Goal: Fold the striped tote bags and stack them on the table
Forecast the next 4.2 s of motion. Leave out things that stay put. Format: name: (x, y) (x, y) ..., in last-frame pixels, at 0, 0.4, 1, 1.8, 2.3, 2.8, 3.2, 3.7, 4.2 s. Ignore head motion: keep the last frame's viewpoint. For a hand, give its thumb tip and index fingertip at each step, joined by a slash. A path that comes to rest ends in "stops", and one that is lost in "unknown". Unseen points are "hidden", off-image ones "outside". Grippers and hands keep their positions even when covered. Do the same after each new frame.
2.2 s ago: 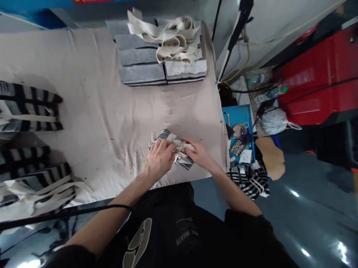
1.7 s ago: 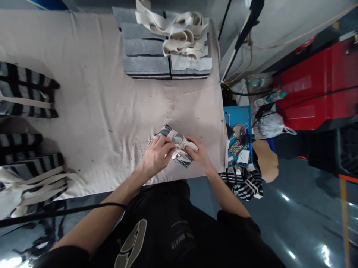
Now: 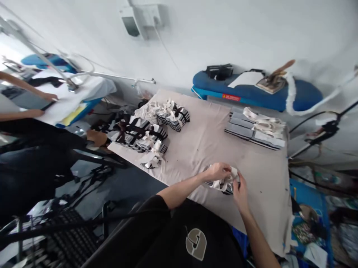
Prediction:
thick striped fabric bundle with cream tie: (223, 182) (221, 179) (221, 179) (207, 180) (184, 178) (190, 179) (189, 180) (186, 178) (179, 176)
small grey fabric bundle with cream tie: (155, 155) (154, 151) (165, 151) (197, 155) (165, 152) (161, 153) (154, 153) (157, 151) (160, 147)
left hand: (231, 172)/(232, 172) (158, 153)/(154, 144) (160, 156)/(159, 150) (192, 162)/(193, 153) (161, 157)/(162, 151) (157, 161)/(158, 152) (143, 152)/(146, 149) (155, 154)/(157, 147) (157, 152)/(159, 147)
right hand: (234, 179)/(236, 171) (237, 177)/(241, 171) (249, 180)/(251, 176) (217, 177)/(217, 177) (193, 174)/(195, 171) (200, 174)/(202, 172) (203, 172)/(208, 170) (196, 165)/(201, 164) (185, 171)/(189, 170)

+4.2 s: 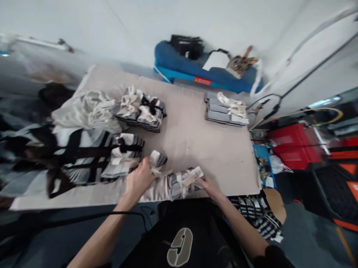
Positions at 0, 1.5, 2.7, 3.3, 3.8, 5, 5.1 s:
thick striped fabric bundle with cream tie: (186, 183) (175, 181) (166, 180) stops
small grey fabric bundle with cream tie: (154, 163) (147, 165) (198, 130) (234, 175) (233, 177) stops
striped fabric stack with white label: (151, 111) (151, 111) (151, 111) (151, 111) (151, 111) (163, 122) (188, 126)
black fabric strap: (152, 105) (152, 105) hidden hidden hidden (161, 122) (188, 128)
left hand: (151, 171)/(150, 162) (163, 185)/(160, 181) (191, 138)/(197, 124) (231, 178)/(237, 171) (223, 172)/(225, 164) (181, 142)/(179, 112) (209, 145)/(215, 117)
right hand: (197, 177)/(195, 172) (186, 178)/(181, 167) (230, 173)/(223, 170) (245, 179)/(244, 171) (247, 178)/(241, 171) (271, 178)/(267, 173) (273, 178)/(269, 172)

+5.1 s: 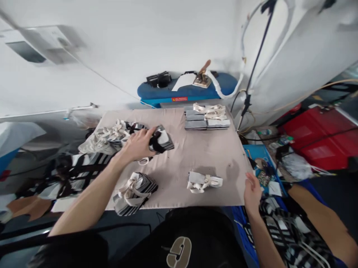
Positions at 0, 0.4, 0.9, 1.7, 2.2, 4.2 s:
striped fabric stack with white label: (157, 140) (207, 161) (206, 160) (204, 162) stops
black fabric strap: (156, 141) (216, 162) (220, 159) (220, 161) (225, 164) (223, 160)
cream fabric strap: hidden hidden hidden (210, 153) (224, 157) (224, 157)
left hand: (157, 152)/(156, 128) (209, 167)/(218, 152) (216, 160)/(217, 156) (213, 159)/(212, 160) (222, 176)/(213, 170) (223, 151)/(220, 153)
right hand: (248, 179)/(248, 173) (250, 173)/(247, 167) (220, 161)/(218, 153) (218, 161)/(217, 154) (218, 161)/(217, 153) (218, 164)/(216, 156)

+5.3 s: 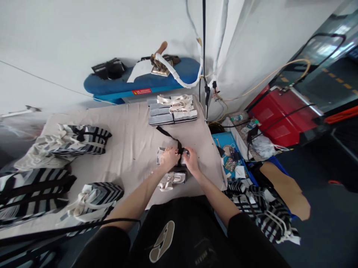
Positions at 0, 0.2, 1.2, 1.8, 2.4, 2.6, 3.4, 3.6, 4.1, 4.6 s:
black fabric strap: (179, 148) (179, 148) (170, 137) stops
cream fabric strap: hidden hidden (168, 156) (153, 149) (167, 152) (168, 154) (164, 158) (165, 159) (162, 160) (160, 156)
left hand: (178, 154)/(177, 153) (178, 152)/(179, 152) (168, 155)/(166, 157) (138, 138)/(138, 144) (161, 153)/(163, 152) (168, 160)/(169, 161) (171, 162)/(170, 161) (170, 163)/(170, 162) (160, 166)/(159, 165) (159, 158)/(159, 156)
right hand: (184, 152)/(183, 148) (185, 152)/(183, 149) (175, 155)/(173, 149) (174, 157)/(174, 148) (174, 157)/(174, 149) (173, 157)/(174, 148) (174, 156)/(175, 148) (174, 157)/(175, 148) stops

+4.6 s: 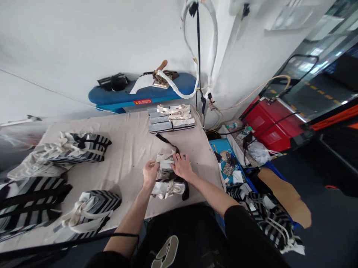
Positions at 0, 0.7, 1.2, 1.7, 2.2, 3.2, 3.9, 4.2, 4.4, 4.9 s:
black fabric strap: (169, 142) (169, 142) (169, 142) (168, 143) (150, 157) (145, 161) stops
cream fabric strap: (161, 159) (155, 154) (147, 157) (142, 156) (142, 156) (142, 156) (142, 156) (142, 156) (142, 156) hidden
left hand: (159, 163)/(158, 162) (156, 158)/(155, 158) (156, 162)/(154, 161) (167, 142)/(170, 138) (141, 155)/(140, 155) (168, 159)/(169, 158) (166, 155)/(168, 153) (172, 154)/(174, 151) (176, 155)/(177, 154) (175, 156)/(175, 155)
right hand: (172, 164)/(173, 154) (171, 165)/(172, 155) (171, 166)/(172, 156) (171, 165)/(171, 155) (171, 164)/(172, 154) (182, 157)/(183, 158) (184, 155)/(186, 156) (186, 161)/(189, 160) (183, 165)/(184, 168) (182, 164)/(188, 160)

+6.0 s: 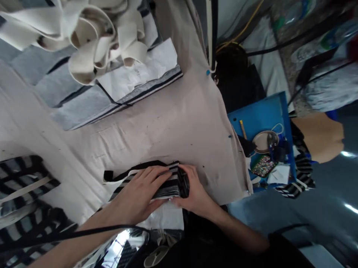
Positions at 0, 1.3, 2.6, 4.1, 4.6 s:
striped fabric stack with white label: (159, 190) (159, 194) (152, 216) (116, 265) (116, 265)
thin stack of striped fabric strips: hidden hidden (160, 205) (100, 239) (134, 145)
left hand: (163, 194)/(175, 174) (158, 198)/(173, 184) (154, 206)/(171, 183) (85, 236)/(108, 201) (104, 155)/(108, 141)
right hand: (171, 198)/(176, 166) (166, 214)/(181, 174) (163, 217)/(167, 174) outside/(95, 234) (156, 149)/(162, 105)

